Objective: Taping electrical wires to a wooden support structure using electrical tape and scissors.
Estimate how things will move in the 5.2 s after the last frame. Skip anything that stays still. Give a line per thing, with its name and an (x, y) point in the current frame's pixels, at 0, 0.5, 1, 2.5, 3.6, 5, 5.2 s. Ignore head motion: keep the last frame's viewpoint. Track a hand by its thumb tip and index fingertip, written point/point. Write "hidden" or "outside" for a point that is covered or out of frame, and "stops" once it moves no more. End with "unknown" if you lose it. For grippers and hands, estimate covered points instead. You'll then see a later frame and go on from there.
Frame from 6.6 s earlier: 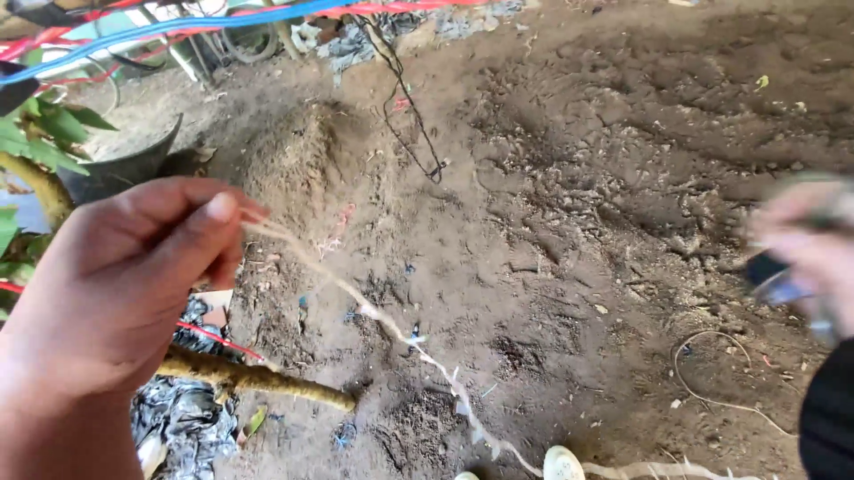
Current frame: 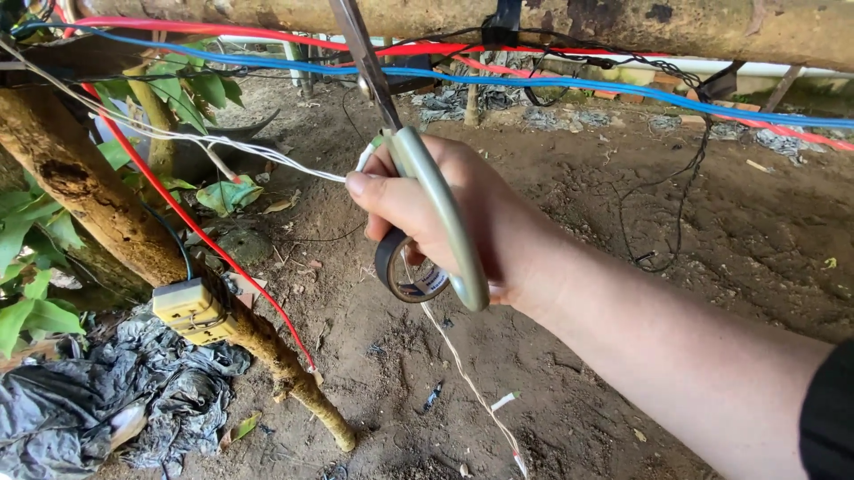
white string lights: (334, 177) (365, 181) (456, 210) (705, 259) outside outside outside
scissors with gray handles: (411, 153) (439, 152) (563, 153) outside outside outside outside
black electrical tape roll: (412, 264) (439, 267) (565, 282) outside outside outside outside
right hand: (353, 183)/(369, 200) (390, 190)/(393, 206) (508, 218)/(500, 209) outside outside outside outside

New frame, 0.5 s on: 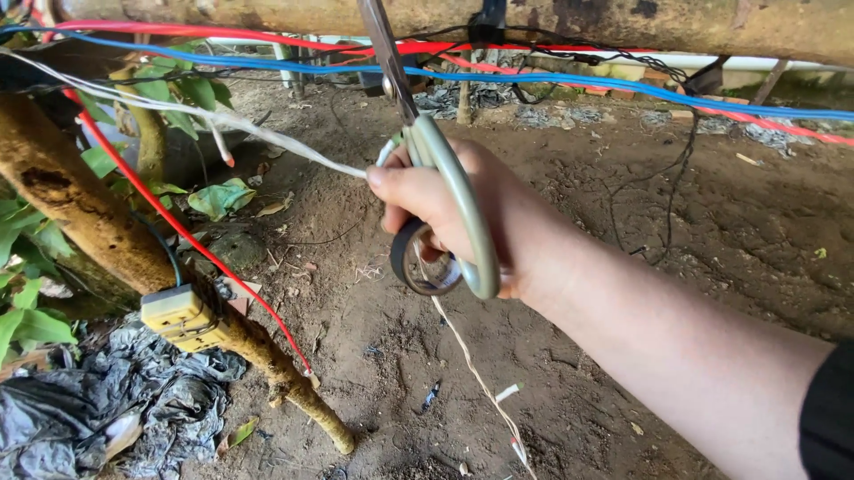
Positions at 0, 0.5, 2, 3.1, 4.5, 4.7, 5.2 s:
white string lights: (350, 171) (443, 199) (692, 243) outside outside outside outside
scissors with gray handles: (424, 140) (549, 139) outside outside outside outside outside
black electrical tape roll: (427, 257) (554, 269) outside outside outside outside outside
right hand: (375, 179)/(379, 197) (496, 206)/(488, 198) outside/(828, 471) outside outside outside outside

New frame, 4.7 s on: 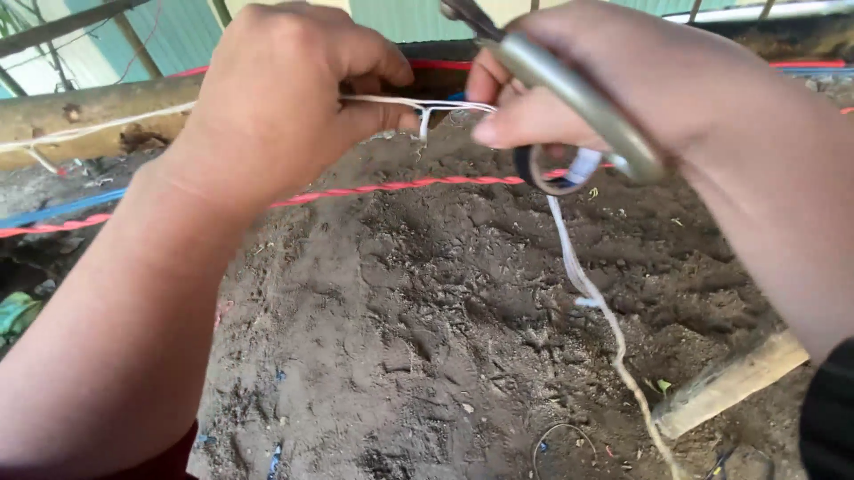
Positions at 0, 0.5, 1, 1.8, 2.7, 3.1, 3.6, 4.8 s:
white string lights: (451, 105) (485, 78) (570, 41) (597, 82) (602, 100) (707, 27) (577, 80) (592, 98)
scissors with gray handles: (540, 69) (629, 42) (632, 0) outside (739, 246) outside outside (842, 32)
black electrical tape roll: (555, 163) (627, 132) (651, 83) (705, 69) (691, 282) outside (830, 73) (818, 112)
left hand: (411, 130)/(405, 83) (384, 79)/(378, 84) (534, 64)/(530, 41) (543, 49)/(557, 59) (548, 45)/(551, 60) (564, 63)/(557, 63) (443, 91)/(443, 78) (393, 167)/(364, 138)
right hand: (485, 137)/(480, 131) (563, 92)/(577, 86) (591, 50)/(602, 34) (639, 30)/(651, 15) (669, 252)/(668, 244) outside outside (793, 57)/(809, 47)

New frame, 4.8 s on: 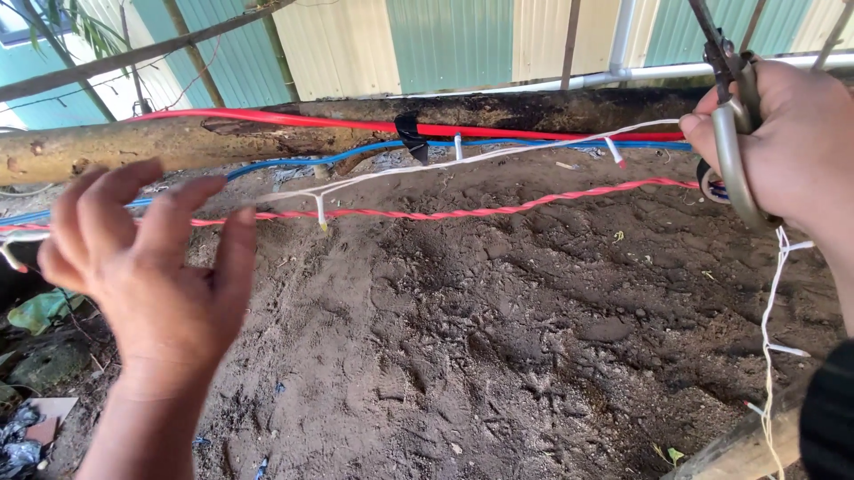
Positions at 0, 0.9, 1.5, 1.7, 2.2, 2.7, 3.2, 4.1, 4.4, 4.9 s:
white string lights: (507, 152) (629, 123) (628, 109) (629, 107) (645, 123) (609, 116) (599, 112) (616, 108) (646, 109) (678, 133)
scissors with gray handles: (731, 107) (700, 88) (701, 79) (703, 75) outside (784, 83) (722, 85) (782, 60) outside outside
black electrical tape roll: (715, 183) (711, 171) (706, 162) (708, 161) (795, 121) (682, 179) (649, 175) (662, 137) (727, 141) outside
left hand: (245, 209)/(216, 183) (581, 117)/(593, 121) (573, 105)/(588, 115) (568, 105)/(587, 121) (556, 109)/(585, 123) (559, 105)/(581, 103) (572, 105)/(584, 102) (596, 97)/(580, 97) (611, 103)/(604, 94) (605, 108)/(590, 109)
right hand: (688, 127)/(704, 119) (667, 121)/(697, 113) (665, 114)/(697, 111) (666, 112)/(699, 111) (798, 33)/(805, 45) (678, 144)/(676, 126) (632, 141)/(620, 113) (659, 92)/(662, 71) (737, 88)/(754, 64) outside

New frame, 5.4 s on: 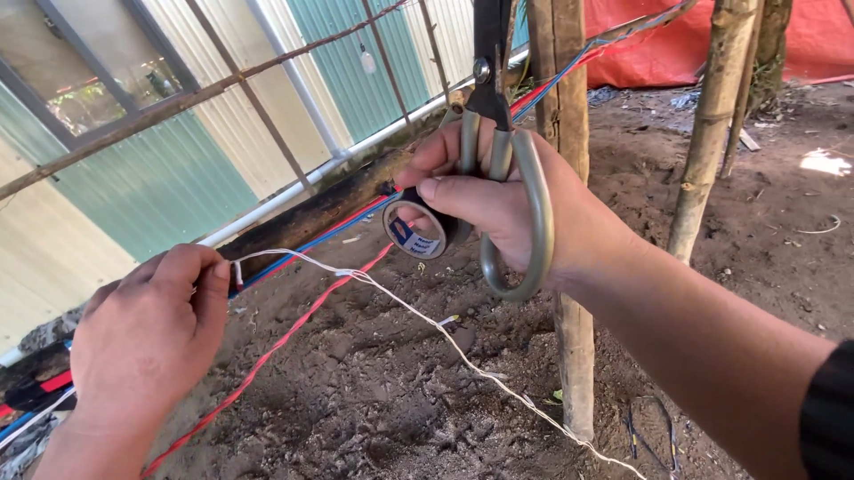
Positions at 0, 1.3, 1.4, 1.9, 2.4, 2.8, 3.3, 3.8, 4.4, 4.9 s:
white string lights: (307, 259) (326, 270) (318, 269) (271, 257) (259, 257) (29, 411) (44, 403) (42, 405) (40, 409) (30, 415)
scissors with gray handles: (496, 127) (420, 222) (406, 237) (351, 210) (329, 186) (307, 194) (303, 210) (313, 211) (295, 217) (289, 226)
black electrical tape roll: (423, 224) (404, 301) (393, 306) (325, 280) (263, 253) (232, 257) (233, 260) (243, 265) (252, 281) (248, 285)
left hand: (218, 273)/(212, 272) (222, 272)/(213, 275) (223, 274)/(213, 277) (236, 279)/(213, 284) (254, 288)/(220, 275) (227, 277)/(200, 280) (226, 273)/(203, 268) (234, 276)/(208, 261) (245, 292)/(222, 265) (249, 298)/(225, 272)
right hand: (426, 185)/(410, 183) (386, 280)/(383, 270) (372, 280)/(372, 275) (311, 256)/(311, 238) (267, 233)/(275, 215) (248, 247)/(247, 223) (250, 268)/(253, 244) (263, 264)/(264, 253) (257, 271)/(265, 268) (273, 274)/(266, 285)

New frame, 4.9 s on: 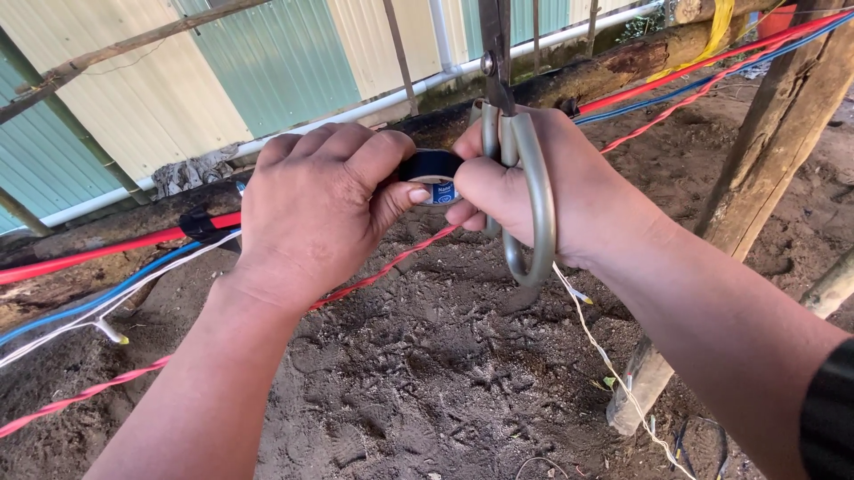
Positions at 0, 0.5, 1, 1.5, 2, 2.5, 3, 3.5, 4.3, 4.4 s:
white string lights: (207, 249) (206, 251) (444, 155) (205, 248) (430, 159) (428, 159) (463, 213) (454, 222) stops
scissors with gray handles: (507, 115) (523, 123) (506, 169) (454, 165) (515, 142) (471, 175) (504, 157) (540, 134) (475, 160) (472, 163)
left hand: (430, 193)/(402, 154) (429, 197)/(399, 157) (425, 211)/(409, 168) (431, 212)/(404, 167) (430, 206)/(400, 173) (426, 207)/(402, 171) (428, 204)/(400, 167) (423, 201)/(393, 166) (422, 196)/(404, 159) (424, 197)/(401, 158)
right hand: (468, 172)/(453, 183) (477, 194)/(458, 180) (475, 197)/(462, 193) (467, 207)/(486, 184) (470, 183)/(464, 191) (484, 204)/(472, 190) (494, 178)/(495, 187) (477, 142)/(485, 160) (472, 180)/(475, 183) (481, 181)/(474, 184)

